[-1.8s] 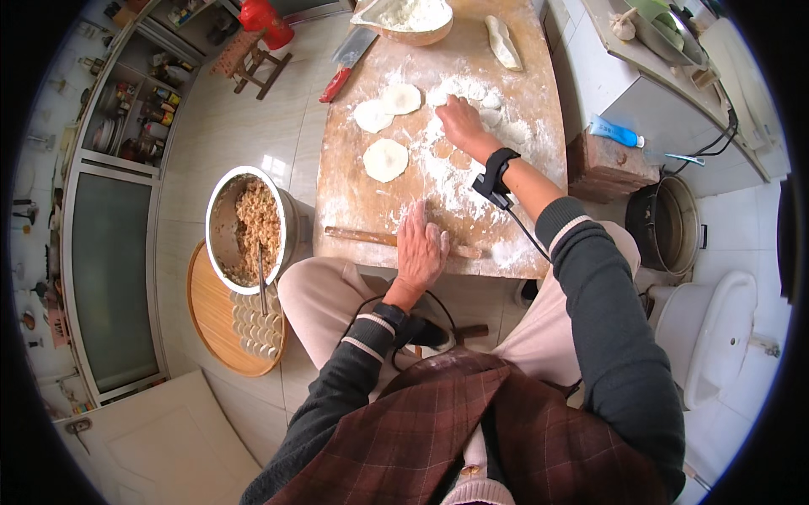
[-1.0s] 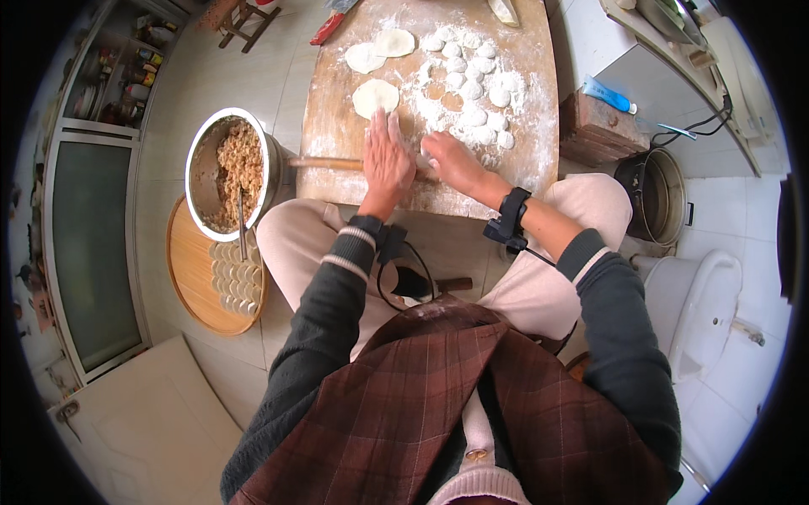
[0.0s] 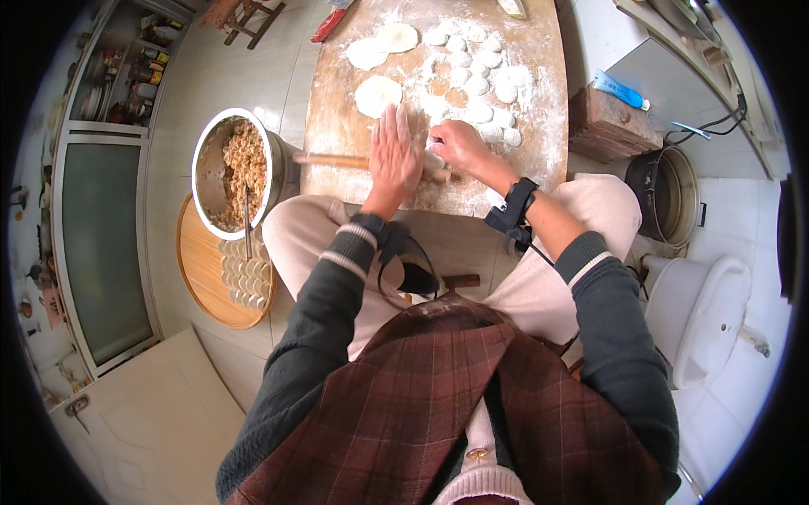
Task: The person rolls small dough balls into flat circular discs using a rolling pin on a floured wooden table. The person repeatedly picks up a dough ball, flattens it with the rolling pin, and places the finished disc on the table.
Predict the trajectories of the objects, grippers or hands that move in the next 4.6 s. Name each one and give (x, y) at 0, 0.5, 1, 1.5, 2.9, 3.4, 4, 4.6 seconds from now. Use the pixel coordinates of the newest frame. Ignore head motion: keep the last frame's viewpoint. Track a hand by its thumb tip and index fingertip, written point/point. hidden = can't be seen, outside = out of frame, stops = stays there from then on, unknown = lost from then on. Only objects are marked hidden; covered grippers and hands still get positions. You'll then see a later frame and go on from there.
left hand: (416, 141)/(400, 103) (415, 146)/(400, 110) (417, 138)/(400, 103) (419, 129)/(401, 92) (423, 126)/(403, 93) (423, 138)/(405, 103) (424, 150)/(407, 117) (428, 147)/(410, 113)
right hand: (436, 146)/(437, 144) (434, 150)/(440, 148) (437, 152)/(439, 151) (434, 147)/(442, 143) (441, 140)/(448, 138) (444, 140)/(449, 138) (445, 133)/(450, 132) (449, 145)/(451, 142)

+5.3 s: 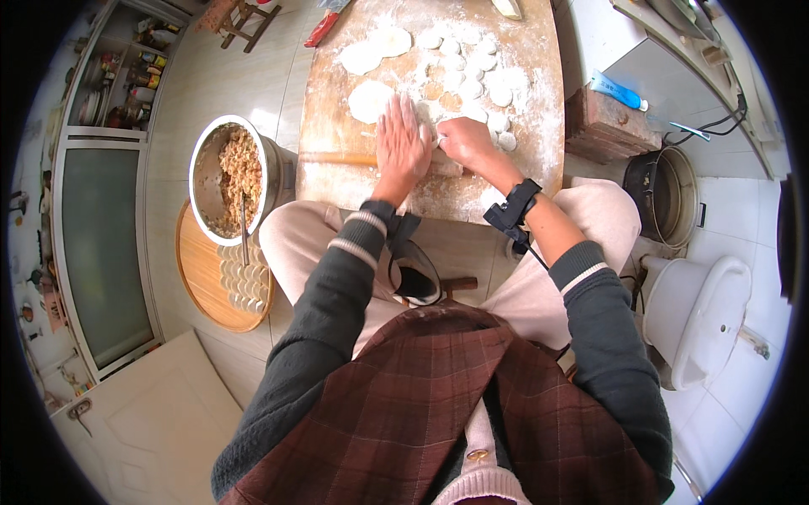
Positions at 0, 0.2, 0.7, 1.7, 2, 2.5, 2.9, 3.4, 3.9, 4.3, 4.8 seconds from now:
wooden rolling pin: (379, 160) (379, 177) (379, 186) (380, 177) (381, 162) (380, 191) (384, 189) (367, 180) (364, 170) (364, 170) (366, 181)
dough piece: (445, 159) (442, 162) (440, 159) (448, 161) (446, 171) (404, 127) (339, 89) stops
dough piece: (453, 81) (453, 81) (453, 81) (453, 81) (453, 81) (453, 81) (444, 62) (421, 135) (416, 170) stops
left hand: (425, 129)/(404, 97) (423, 161)/(406, 128) (420, 176)/(406, 144) (426, 157)/(405, 125) (429, 128)/(406, 99) (421, 185)/(392, 154) (424, 183)/(410, 166) (392, 168)/(385, 161) (406, 147)/(388, 114) stops
right hand: (447, 141)/(448, 139) (445, 142)/(448, 138) (447, 139)/(449, 136) (446, 139)/(450, 135) (449, 149)/(453, 150) (406, 102)/(406, 107) (455, 74)/(452, 73) (435, 131)/(432, 129) (425, 161)/(428, 154) stops

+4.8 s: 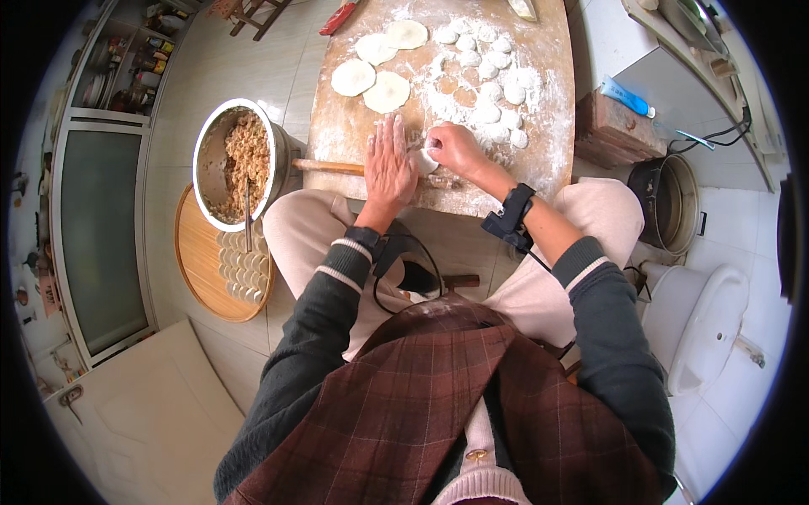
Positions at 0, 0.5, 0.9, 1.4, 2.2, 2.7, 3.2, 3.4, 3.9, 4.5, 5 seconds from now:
wooden rolling pin: (375, 172) (375, 169) (377, 171) (378, 159) (380, 169) (381, 158) (384, 156) (385, 157) (387, 152) (388, 175) (388, 177)
dough piece: (426, 160) (427, 156) (429, 155) (436, 154) (441, 153) (443, 152) stops
left hand: (414, 140)/(400, 107) (412, 142)/(398, 107) (416, 140)/(400, 104) (418, 134)/(400, 99) (420, 146)/(404, 111) (427, 135)/(408, 97) (427, 133)/(411, 97) (428, 125)/(410, 93) (431, 121)/(411, 88) (433, 157)/(414, 121) (428, 163)/(415, 128)
right hand: (432, 150)/(432, 148) (435, 149)/(439, 150) (435, 147)/(440, 148) (442, 145)/(443, 143) (447, 150)/(447, 149) (446, 146)/(450, 144) (454, 144)/(454, 143) (449, 139)/(453, 136) stops

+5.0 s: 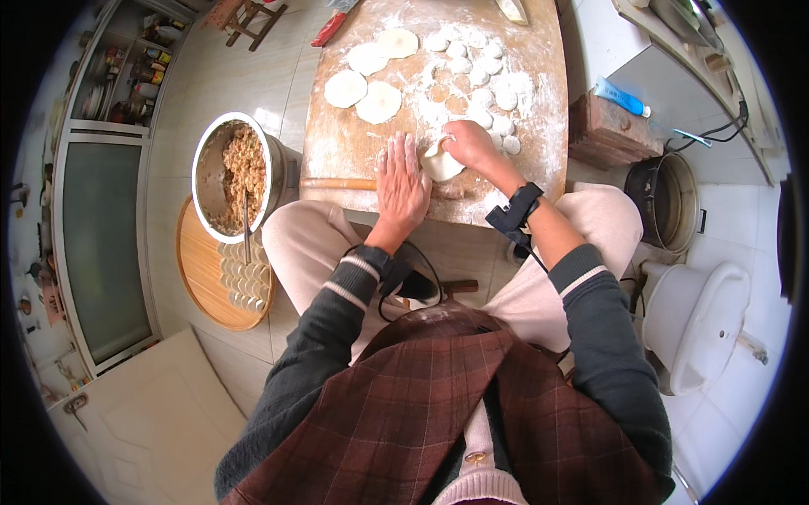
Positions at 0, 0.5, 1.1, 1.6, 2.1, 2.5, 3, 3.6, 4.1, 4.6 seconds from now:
dough piece: (442, 162) (449, 165) (450, 163) (455, 160) (448, 157) (403, 68) (402, 70) (412, 75) (359, 39) (359, 39)
left hand: (423, 171)/(408, 137) (428, 167)/(410, 134) (431, 161)/(415, 127) (432, 160)/(415, 128) (434, 182)/(411, 150) (434, 183)/(419, 160) (432, 180)/(422, 173) (435, 179)/(426, 172) (435, 181)/(424, 174) (429, 165)/(420, 161)
right hand: (444, 143)/(448, 140) (449, 143)/(453, 139) (450, 151)/(451, 143) (456, 150)/(458, 150) (443, 137)/(446, 135) (442, 46)/(441, 45) (413, 47)/(410, 49) (420, 52)/(415, 54) (445, 31)/(450, 29) (439, 51)/(441, 45)

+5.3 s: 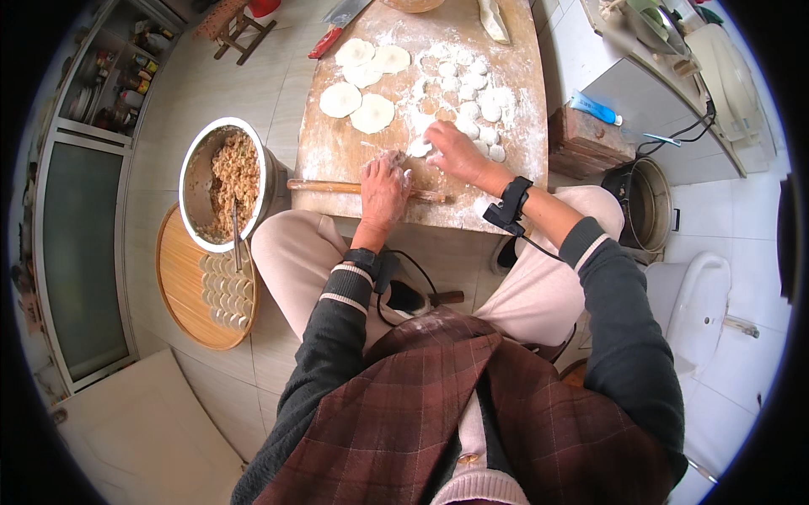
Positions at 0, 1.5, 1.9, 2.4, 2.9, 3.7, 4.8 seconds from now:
dough piece: (420, 146) (421, 180) (422, 180) (422, 178) (423, 188) (423, 183) (425, 180)
left hand: (408, 175)/(402, 164) (410, 161)/(395, 131) (407, 163)/(393, 131) (408, 163)/(394, 129) (404, 175)/(391, 141) (407, 170)/(395, 137) (407, 165)/(392, 133)
right hand: (429, 160)/(430, 146) (422, 177)/(422, 172) (421, 175)/(423, 170) (425, 175)/(427, 170) stops

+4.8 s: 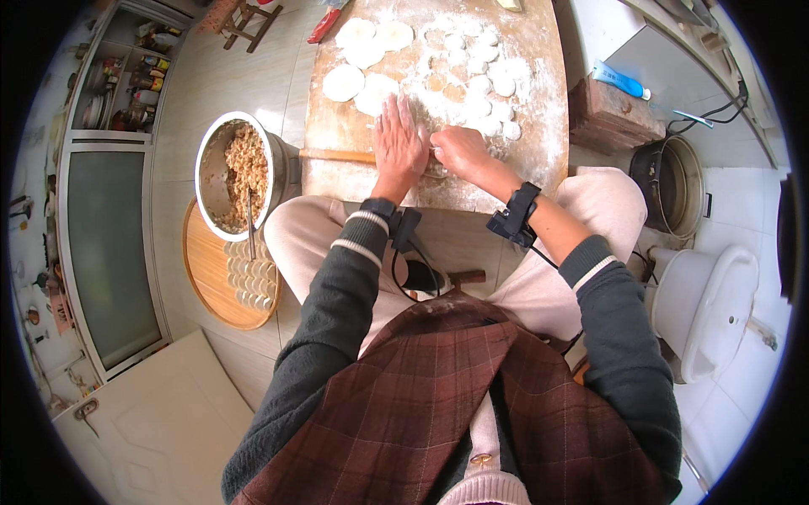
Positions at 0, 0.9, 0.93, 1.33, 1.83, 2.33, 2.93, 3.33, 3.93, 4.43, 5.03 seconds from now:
wooden rolling pin: (378, 158) (380, 164) (380, 172) (381, 160) (382, 171) (382, 177) (383, 168) (384, 175) (387, 155) (390, 152) (390, 145)
dough piece: (435, 162) (441, 158) (442, 164) (442, 162) (443, 161) (442, 160) (445, 159) (448, 159) (452, 160) stops
left hand: (418, 144)/(400, 112) (424, 140)/(404, 105) (423, 145)/(404, 110) (424, 134)/(405, 102) (422, 149)/(404, 115) (420, 158)/(407, 126) (426, 147)/(409, 113) (425, 157)/(408, 122) (432, 128)/(411, 92) (432, 121)/(410, 86) (437, 107)/(412, 77)
right hand: (441, 153)/(444, 150) (442, 146)/(445, 145) (441, 145)/(444, 143) (444, 146)/(448, 142) (446, 141)/(446, 141) (450, 138)/(451, 138) (452, 148)/(454, 148) (452, 142)/(454, 142) (452, 147)/(456, 142) (451, 141)/(458, 135) (455, 136)/(461, 135)

